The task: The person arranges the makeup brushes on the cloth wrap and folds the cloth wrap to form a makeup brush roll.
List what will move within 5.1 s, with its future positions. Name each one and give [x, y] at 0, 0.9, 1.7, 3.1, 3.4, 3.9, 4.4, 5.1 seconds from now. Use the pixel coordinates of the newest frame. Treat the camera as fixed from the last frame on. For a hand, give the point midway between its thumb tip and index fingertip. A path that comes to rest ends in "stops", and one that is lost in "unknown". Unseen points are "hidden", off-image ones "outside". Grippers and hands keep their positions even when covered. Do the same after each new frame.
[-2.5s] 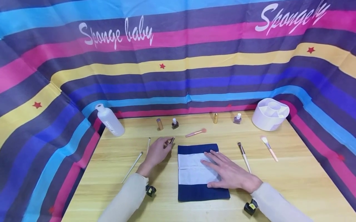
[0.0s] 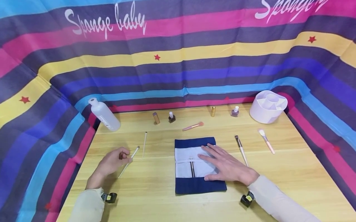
white makeup brush with small gray tip: [129, 162] [167, 135] [196, 146] [199, 163] stops
thin white makeup brush: [145, 144] [145, 144] [145, 144] [145, 144] [146, 140] [152, 142] [188, 134] [183, 146]
left hand: [128, 159] [164, 124] [196, 139] [144, 138] [144, 139] [154, 136] [185, 122] [184, 137]

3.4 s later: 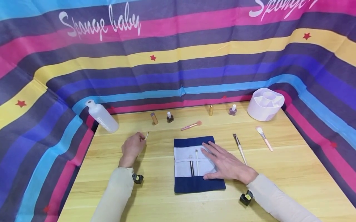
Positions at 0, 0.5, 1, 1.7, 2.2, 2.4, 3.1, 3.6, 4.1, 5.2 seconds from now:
thin white makeup brush: [145, 141] [150, 142] [186, 134] [182, 146] [183, 164] [182, 164] [182, 167] stops
white makeup brush with dark angled bristles: [240, 149] [240, 149] [240, 149] [240, 149] [240, 149] [240, 149] [240, 150] [236, 144] [217, 136] [205, 142]
left hand: [142, 140] [152, 136] [183, 122] [182, 136] [182, 156] [183, 156] [188, 165] unknown

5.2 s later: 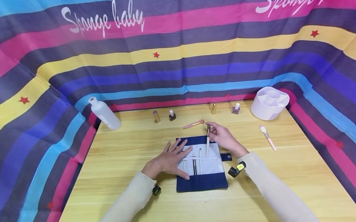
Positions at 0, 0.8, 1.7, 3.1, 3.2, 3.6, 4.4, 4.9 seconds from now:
white makeup brush with dark angled bristles: [208, 141] [208, 162] stops
pink makeup brush with white bristles: [268, 138] [268, 138] [262, 135] [218, 164] [218, 164] stops
pink and gold makeup brush with coral bristles: [194, 124] [194, 124] [194, 124] [194, 124] [194, 124] [194, 124] [195, 126] [203, 125]
right hand: [206, 130] [208, 147] [263, 134] [214, 156] [215, 158] [209, 135] [202, 128] [207, 123]

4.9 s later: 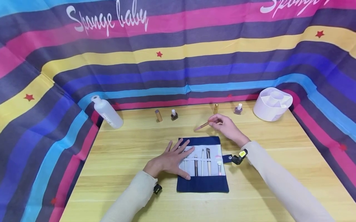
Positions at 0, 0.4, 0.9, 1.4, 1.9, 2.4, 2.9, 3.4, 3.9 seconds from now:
pink and gold makeup brush with coral bristles: [205, 125] [210, 136] [214, 145] [213, 154] [213, 155] [213, 164] [214, 165] [214, 164] [215, 161]
right hand: [209, 123] [212, 128] [213, 137] [211, 146] [211, 147] [212, 157] [213, 159] [216, 157] [220, 159]

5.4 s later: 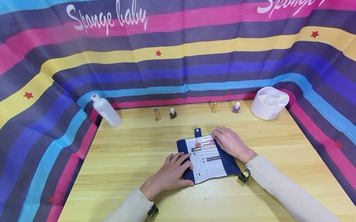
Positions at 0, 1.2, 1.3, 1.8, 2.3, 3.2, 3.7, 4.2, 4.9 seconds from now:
navy and white cloth wrap: [207, 159] [204, 152] [203, 152] [204, 153] [204, 152] [203, 146] [204, 147] [204, 150] [204, 150]
left hand: [192, 180] [185, 158] [185, 158] [190, 163] [189, 154] [185, 148] [187, 146] [190, 149] [203, 139]
right hand: [215, 140] [220, 155] [220, 155] [219, 164] [221, 150] [216, 138] [217, 141] [215, 146] [211, 150]

